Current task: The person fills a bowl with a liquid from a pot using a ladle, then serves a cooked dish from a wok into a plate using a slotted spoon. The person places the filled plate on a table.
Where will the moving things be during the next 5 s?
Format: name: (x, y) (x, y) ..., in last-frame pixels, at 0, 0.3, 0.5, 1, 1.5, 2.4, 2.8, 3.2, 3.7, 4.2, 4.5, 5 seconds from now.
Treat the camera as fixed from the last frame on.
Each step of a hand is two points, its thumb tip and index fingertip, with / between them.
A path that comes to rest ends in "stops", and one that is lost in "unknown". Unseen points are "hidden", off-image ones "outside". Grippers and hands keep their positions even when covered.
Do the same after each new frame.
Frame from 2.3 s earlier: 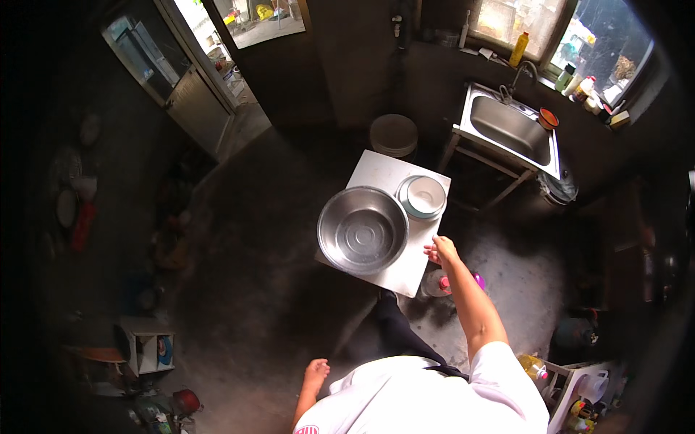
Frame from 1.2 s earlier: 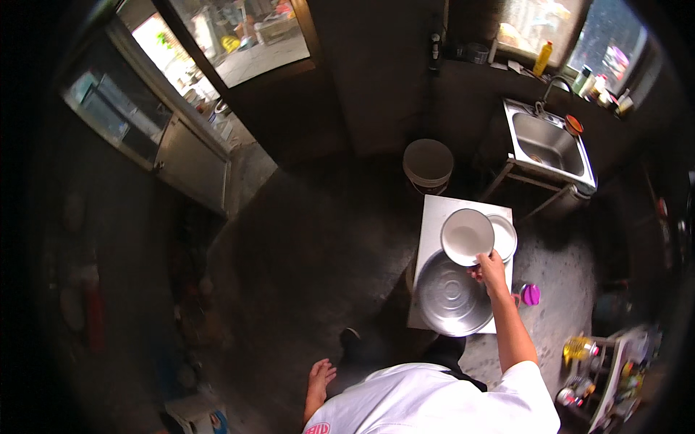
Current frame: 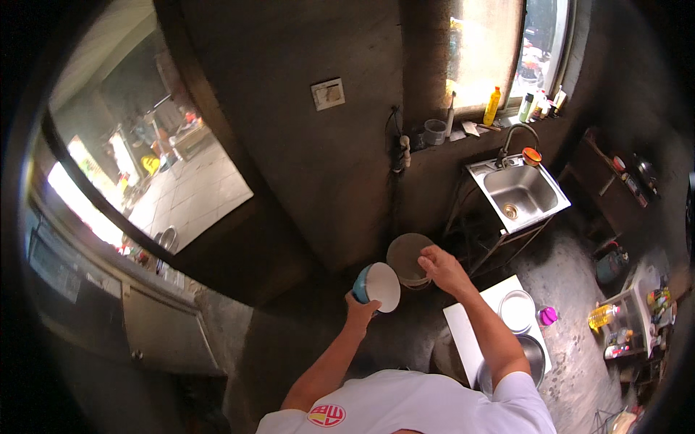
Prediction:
blue bowl with white interior: (377, 286) (393, 242) (399, 222) (407, 193) (404, 195) (437, 194) (479, 185) (486, 190) (486, 188) (466, 380) outside hidden
left hand: (377, 300)/(357, 287) (394, 253)/(375, 240) (397, 230)/(383, 228) (399, 203)/(402, 206) (395, 205)/(399, 208) (421, 205)/(429, 207) (468, 186)/(471, 188) (480, 184)/(482, 199) (427, 216)/(432, 221) (389, 254)/(389, 256) (419, 293)/(419, 297) outside
right hand: (422, 258)/(425, 252) (414, 192)/(420, 190) (406, 165)/(416, 159) (419, 161)/(411, 153) (410, 160)/(409, 152) (419, 220)/(422, 208) (469, 207)/(469, 201) (485, 210)/(484, 204) (485, 191)/(487, 195) (448, 393)/(448, 403) outside unknown

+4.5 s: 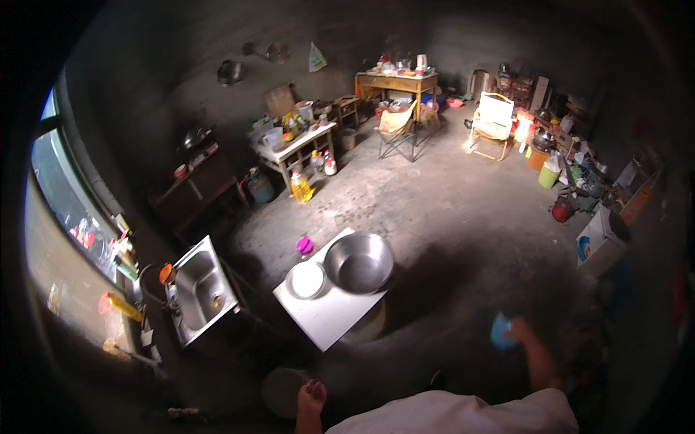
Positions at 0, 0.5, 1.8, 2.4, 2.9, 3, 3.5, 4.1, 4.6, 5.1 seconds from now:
blue bowl with white interior: (503, 332) (592, 223) (426, 108) (382, 92) (344, 100) (340, 97) (329, 104) (325, 112) stops
steel pot lid with black knob: hidden (312, 110) (312, 110) (312, 110) (312, 110) (312, 110) (312, 110) (312, 110) (312, 112) (329, 92)
left hand: (307, 384)/(311, 383) (418, 277)/(422, 276) (362, 159)/(362, 160) (338, 120)/(337, 121) (338, 99)/(342, 105) (336, 96)/(341, 101) (332, 102)/(326, 107) (331, 110)/(324, 113) stops
right hand: (501, 336)/(507, 331) (584, 237)/(589, 240) (430, 110)/(430, 109) (385, 92)/(385, 93) (348, 101)/(349, 101) (345, 98)/(346, 97) (335, 96)/(333, 95) (319, 103)/(316, 103) (310, 112)/(307, 111) (330, 85)/(332, 85)

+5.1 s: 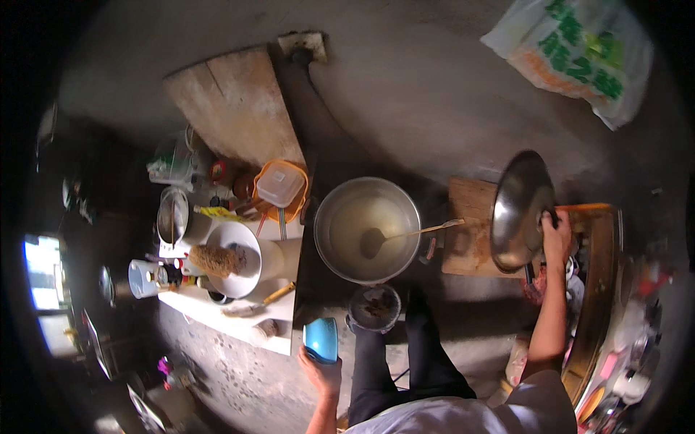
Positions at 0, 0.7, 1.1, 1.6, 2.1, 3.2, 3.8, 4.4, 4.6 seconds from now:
blue bowl with white interior: (320, 340) (342, 339) (339, 339) (335, 333) (333, 322) (347, 261) (347, 263) (340, 290) (338, 294)
steel pot lid with black knob: (523, 210) (505, 236) stops
long-handled metal ladle: (404, 234) (404, 234) (395, 239) (405, 207) (373, 248) (392, 239) (390, 247) (382, 241) (373, 258)
left hand: (333, 358)/(303, 346) (357, 352)/(331, 346) (351, 355)/(331, 348) (338, 348)/(328, 342) (334, 341)/(328, 328) (344, 276)/(344, 270) (342, 280)/(343, 269) (332, 307)/(336, 295) (330, 311)/(334, 298)
right hand: (547, 213)/(553, 213) (494, 223)/(500, 205) (441, 236)/(444, 230) (442, 223)/(446, 222) (412, 256)/(417, 264) (453, 264)/(458, 273) (447, 270)/(449, 277) (420, 253)/(425, 255) (412, 266)/(418, 274)

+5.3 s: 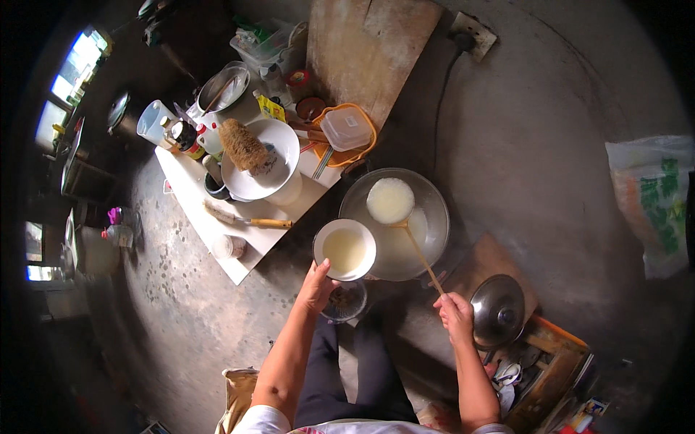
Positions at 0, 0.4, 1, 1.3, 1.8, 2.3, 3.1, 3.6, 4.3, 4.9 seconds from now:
blue bowl with white interior: (344, 250) (358, 237) (345, 245) (340, 257) (336, 260) (355, 243) (345, 249) (330, 264) (349, 244) (347, 245)
long-handled metal ladle: (412, 239) (406, 257) (437, 237) (395, 246) (395, 244) (408, 251) (438, 235) (381, 253) (402, 255) (432, 239)
left hand: (327, 259)/(335, 251) (339, 245)/(349, 238) (326, 256)/(335, 247) (320, 268)/(328, 258) (314, 272)/(326, 265) (334, 252)/(346, 244) (326, 262)/(336, 252) (311, 276)/(321, 266) (331, 254)/(342, 246) (327, 256)/(339, 246)
right hand: (444, 296)/(439, 308) (447, 317)/(452, 314) (452, 271)/(454, 274) (420, 279)/(423, 284) (426, 292)/(420, 303) (449, 314)/(450, 313) (451, 271)/(451, 274) (413, 289)/(410, 297) (445, 315)/(447, 313) (456, 281)/(453, 285)

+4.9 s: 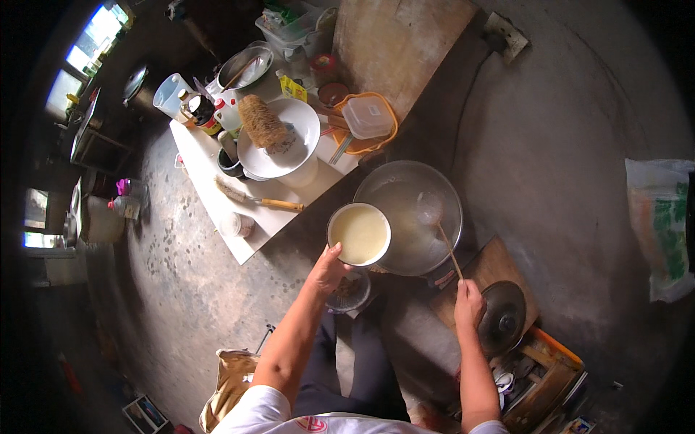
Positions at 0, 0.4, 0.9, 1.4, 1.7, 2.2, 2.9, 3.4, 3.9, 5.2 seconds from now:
blue bowl with white interior: (358, 234) (344, 249) (341, 246) (361, 234) (361, 237) (347, 247) (351, 240) (349, 245) (266, 272) (210, 217)
long-handled metal ladle: (444, 237) (406, 247) (411, 236) (411, 262) (424, 245) (402, 240) (409, 252) (408, 252) (423, 244) (402, 246)
left hand: (337, 244)/(349, 235) (321, 261)/(333, 250) (320, 256)/(332, 247) (341, 242)/(356, 234) (340, 244)/(353, 235) (323, 257)/(337, 248) (332, 248)/(346, 241) (326, 257)/(341, 246) (256, 287)/(273, 275) (200, 234)/(222, 231)
right hand: (463, 282)/(460, 285) (429, 284)/(428, 288) (440, 297)/(431, 304) (449, 326)/(450, 321) (449, 308)/(440, 311) (427, 275)/(426, 278) (450, 317)/(446, 317) (444, 312)/(435, 319) (443, 292)/(449, 279) (404, 307)/(425, 290)

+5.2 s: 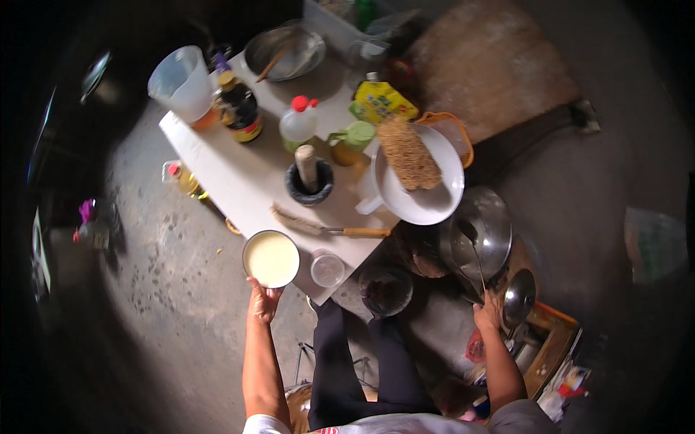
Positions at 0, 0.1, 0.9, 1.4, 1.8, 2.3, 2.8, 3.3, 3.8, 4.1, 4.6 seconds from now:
blue bowl with white interior: (270, 258) (274, 254) (282, 249) stops
steel pot lid with black knob: (519, 298) (519, 298) (516, 299) (509, 297) (524, 294) (488, 249) (478, 233) (479, 233) (479, 233) (479, 233) hidden
long-handled metal ladle: (477, 259) (478, 261) (486, 302) (486, 302) (486, 302) (486, 302) (486, 302) (486, 302) (486, 302) hidden hidden
left hand: (247, 278)/(266, 265) (247, 273)/(267, 260) (302, 349)/(298, 347) (343, 406)/(334, 393) (342, 401)/(341, 393) (335, 387)/(333, 382) (310, 385)/(309, 379) (333, 400)/(339, 392) (320, 428)/(326, 414) (262, 415)/(267, 405) (166, 355)/(165, 346)
right hand: (475, 306)/(488, 290) (474, 307)/(487, 292) (516, 306)/(525, 305) (516, 298)/(524, 295) (536, 292)/(541, 289) (511, 249)/(517, 239) (493, 240)/(506, 223) (403, 356)/(398, 344) (378, 366)/(375, 351) (312, 353)/(314, 335) (212, 300)/(216, 281)

